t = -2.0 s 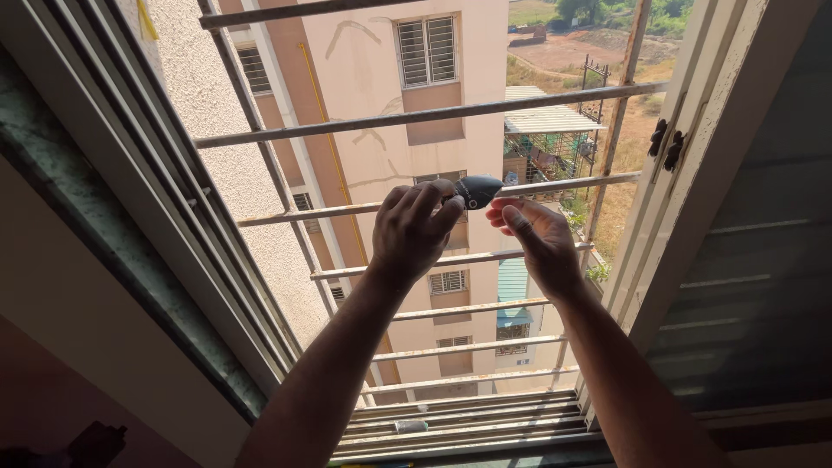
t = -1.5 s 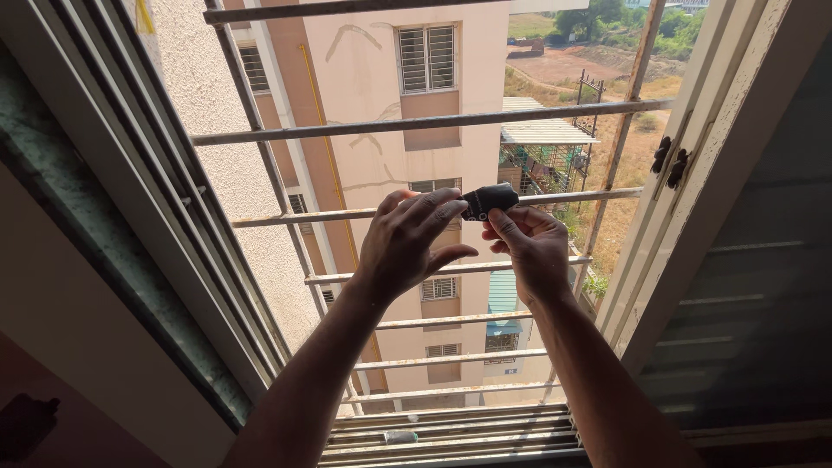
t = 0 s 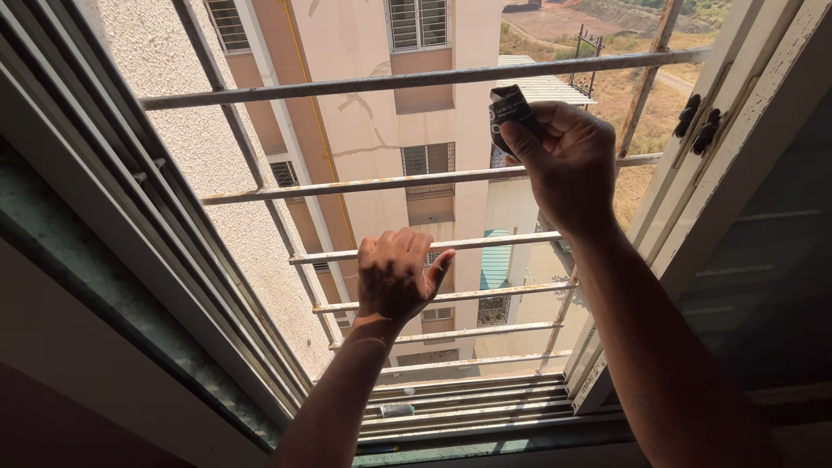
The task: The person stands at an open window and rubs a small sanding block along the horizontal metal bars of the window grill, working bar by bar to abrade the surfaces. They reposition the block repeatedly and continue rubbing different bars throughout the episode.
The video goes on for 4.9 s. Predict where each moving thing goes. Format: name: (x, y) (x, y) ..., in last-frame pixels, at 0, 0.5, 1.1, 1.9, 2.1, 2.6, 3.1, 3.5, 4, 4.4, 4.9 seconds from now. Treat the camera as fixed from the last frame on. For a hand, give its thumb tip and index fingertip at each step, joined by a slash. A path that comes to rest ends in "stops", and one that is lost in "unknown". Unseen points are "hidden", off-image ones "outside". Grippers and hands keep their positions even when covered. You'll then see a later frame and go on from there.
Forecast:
small dark folded sandpaper piece: (512, 120) (483, 94) (351, 101) (299, 100) (342, 98) (345, 89) (366, 189) (453, 187) (560, 178) (486, 226) (491, 248)
left hand: (451, 250)/(423, 248) (454, 251)/(424, 248) (454, 256)/(426, 249) (447, 280)/(427, 256) (445, 276)/(425, 259) (443, 274)/(425, 259) (443, 274)/(419, 256) (447, 269)/(419, 254) stops
right hand: (505, 126)/(507, 118) (489, 80)/(480, 100) (352, 89)/(353, 112) (308, 81)/(305, 108) (344, 79)/(340, 109) (351, 71)/(348, 99) (371, 169)/(369, 207) (460, 172)/(451, 210) (567, 167)/(547, 188) (486, 224)/(478, 228) (488, 254)/(502, 209)

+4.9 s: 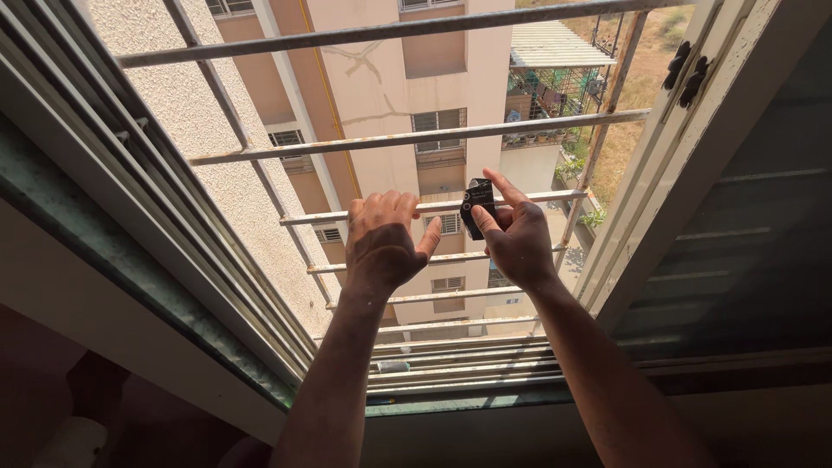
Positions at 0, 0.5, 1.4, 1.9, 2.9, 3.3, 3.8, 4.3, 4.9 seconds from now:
small dark folded sandpaper piece: (477, 208) (468, 217) (500, 218) (434, 222) (477, 217) (444, 220) (440, 218) (445, 223) (456, 263)
left hand: (438, 226)/(415, 214) (431, 225)/(413, 212) (420, 209)/(412, 214) (426, 206)/(415, 213) (423, 200)/(411, 217) (429, 198)/(413, 214) stops
right hand: (473, 213)/(489, 169) (464, 213)/(465, 189) (496, 217)/(497, 192) (427, 218)/(425, 198) (473, 216)/(475, 192) (437, 220)/(439, 194) (445, 214)/(440, 189) (451, 223)/(467, 215) (459, 249)/(463, 245)

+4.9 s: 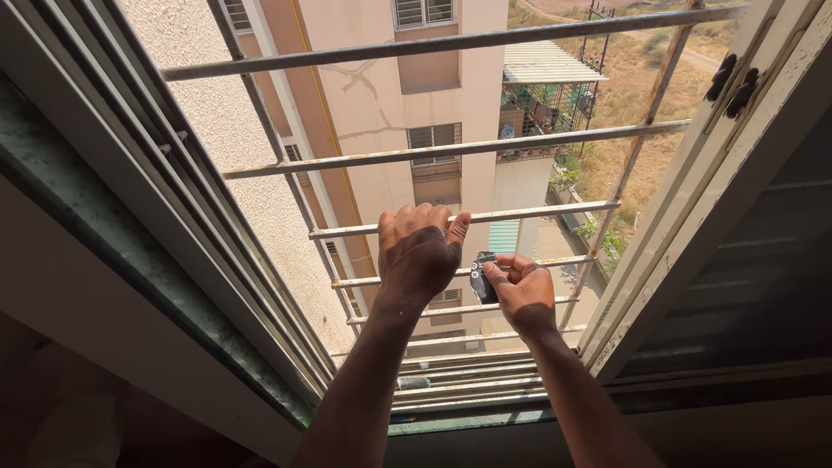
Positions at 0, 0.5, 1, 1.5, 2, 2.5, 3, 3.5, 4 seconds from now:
small dark folded sandpaper piece: (484, 277) (521, 274) (464, 283) (561, 273) (558, 278) (525, 282) (513, 306) (456, 314) (514, 310)
right hand: (487, 262)/(489, 258) (523, 262)/(532, 254) (466, 271)/(473, 255) (569, 260)/(581, 249) (570, 275)/(578, 275) (538, 278)/(548, 277) (515, 290)/(522, 284) (458, 301)/(462, 293) (515, 295)/(522, 287)

